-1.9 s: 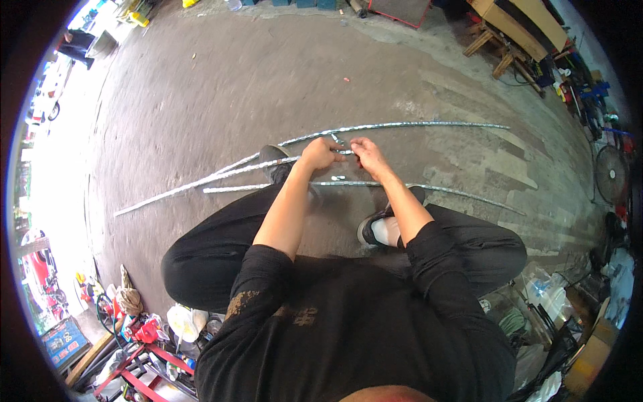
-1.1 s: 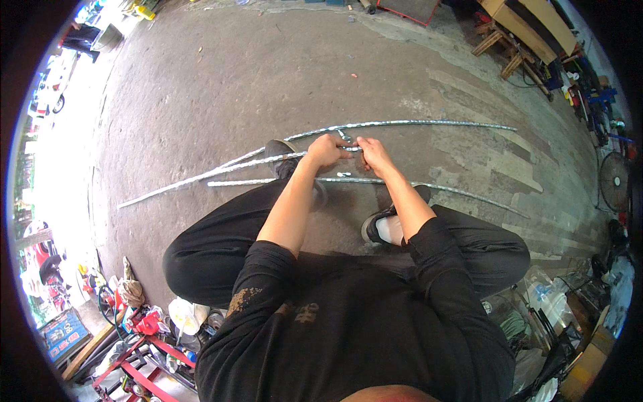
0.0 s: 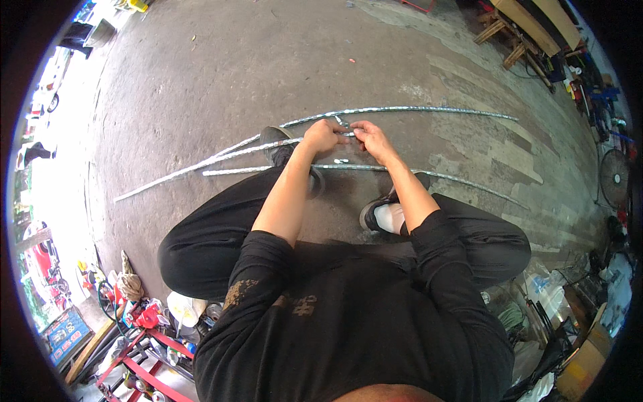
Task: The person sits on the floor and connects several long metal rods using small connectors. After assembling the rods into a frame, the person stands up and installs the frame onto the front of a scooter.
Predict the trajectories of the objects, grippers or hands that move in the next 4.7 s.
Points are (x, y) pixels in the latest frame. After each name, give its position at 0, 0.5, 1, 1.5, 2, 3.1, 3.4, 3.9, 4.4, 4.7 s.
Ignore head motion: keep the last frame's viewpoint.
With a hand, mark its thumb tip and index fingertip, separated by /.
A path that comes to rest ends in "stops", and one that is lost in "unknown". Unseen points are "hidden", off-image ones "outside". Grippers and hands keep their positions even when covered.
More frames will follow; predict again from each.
small metal connector: (344, 161) (343, 161) (366, 132) (369, 134) (367, 133) (368, 134) (365, 135) stops
right hand: (355, 127)/(351, 126) (344, 162)/(345, 156) (368, 133)/(366, 127) (365, 134)/(364, 130) (364, 127)/(362, 129) (367, 120)/(365, 135) (364, 124)/(361, 131) stops

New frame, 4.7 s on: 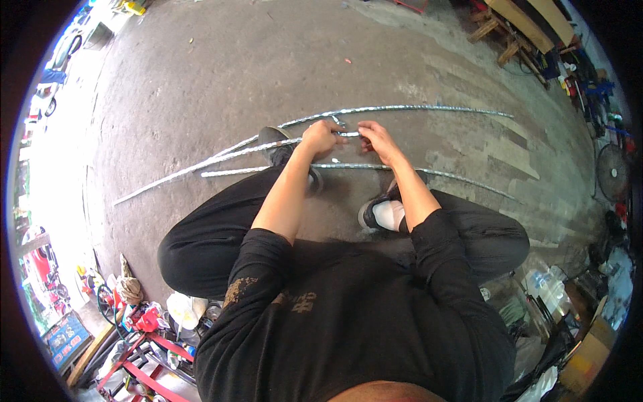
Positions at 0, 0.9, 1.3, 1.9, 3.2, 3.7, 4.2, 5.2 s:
long shiny metal rod: (236, 154) (222, 157) stops
left hand: (345, 142)/(343, 131) (348, 142)/(347, 130) (348, 142)/(345, 130) (348, 142)/(347, 130) (356, 141)/(352, 131) (360, 138)/(358, 129) (367, 138)/(366, 128) unknown
right hand: (361, 124)/(357, 126) (363, 127)/(359, 127) (362, 129)/(361, 133) (361, 122)/(366, 137) (338, 140)/(339, 132) (371, 126)/(370, 121) (375, 130)/(375, 125) (374, 128)/(371, 131)

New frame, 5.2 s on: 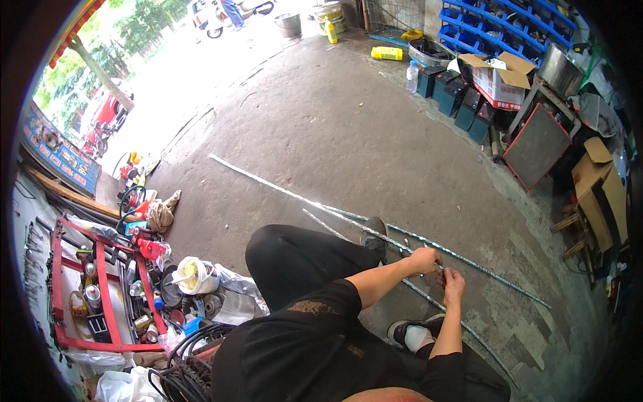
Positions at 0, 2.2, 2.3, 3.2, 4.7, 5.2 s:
right hand: (447, 268)/(443, 269) (447, 262)/(442, 263) (447, 262)/(442, 262) (450, 260)/(444, 263) (440, 258)/(443, 253) (420, 267)/(423, 263)

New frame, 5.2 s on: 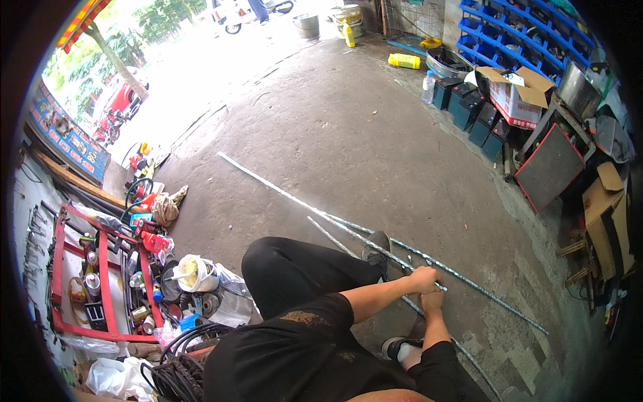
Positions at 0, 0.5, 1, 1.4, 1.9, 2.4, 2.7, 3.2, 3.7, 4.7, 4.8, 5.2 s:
long shiny metal rod: (333, 220) (333, 218) (333, 218) (332, 219) (333, 218) (333, 219) (333, 219) (341, 226) (354, 232) stops
right hand: (421, 283)/(425, 279) (434, 284)/(439, 279) (453, 284)/(456, 282) (455, 285)/(458, 285) (454, 286)/(456, 287) (454, 286)/(454, 288) (455, 282)/(454, 286) (453, 280)/(453, 284) (450, 282)/(447, 286) stops

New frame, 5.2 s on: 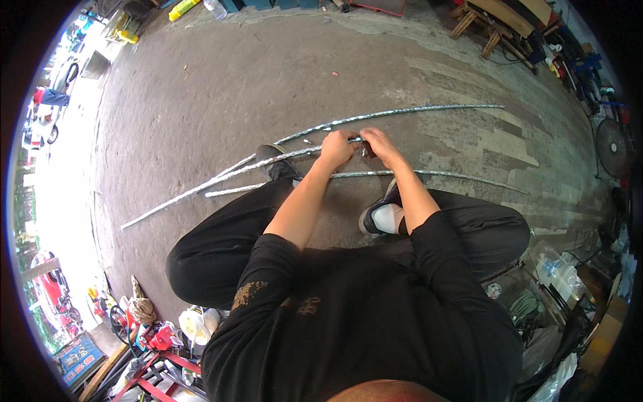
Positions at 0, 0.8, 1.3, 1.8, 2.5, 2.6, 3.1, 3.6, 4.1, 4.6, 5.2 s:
small metal connector: (365, 153) (365, 153) (365, 153) (365, 153) (365, 153) (363, 151) (372, 136) (372, 137) (368, 138) stops
right hand: (363, 129)/(359, 137) (360, 129)/(359, 134) (363, 130)/(359, 133) (360, 128)/(356, 134) (365, 138)/(366, 140) (356, 150)/(367, 147) (372, 137)/(371, 131) (372, 139)/(370, 133) (371, 135)/(369, 134) (369, 129)/(372, 143) (370, 126)/(366, 131)

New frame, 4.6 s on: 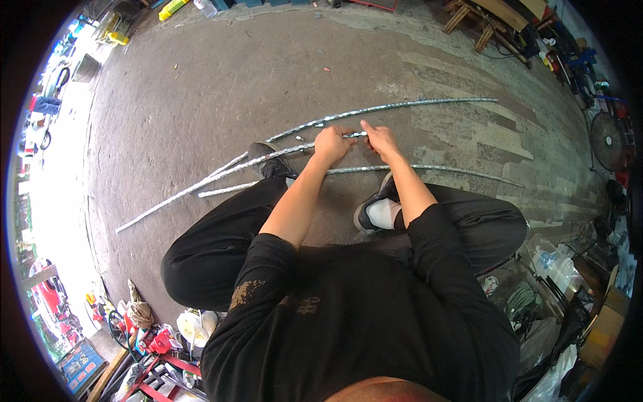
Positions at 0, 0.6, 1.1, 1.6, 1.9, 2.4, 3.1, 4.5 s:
right hand: (362, 124)/(365, 139) (363, 121)/(358, 126) (359, 125)/(357, 132) (360, 125)/(357, 130) (359, 127)/(356, 134) (358, 122)/(354, 128) (357, 126)/(355, 131) (369, 135)/(364, 129)

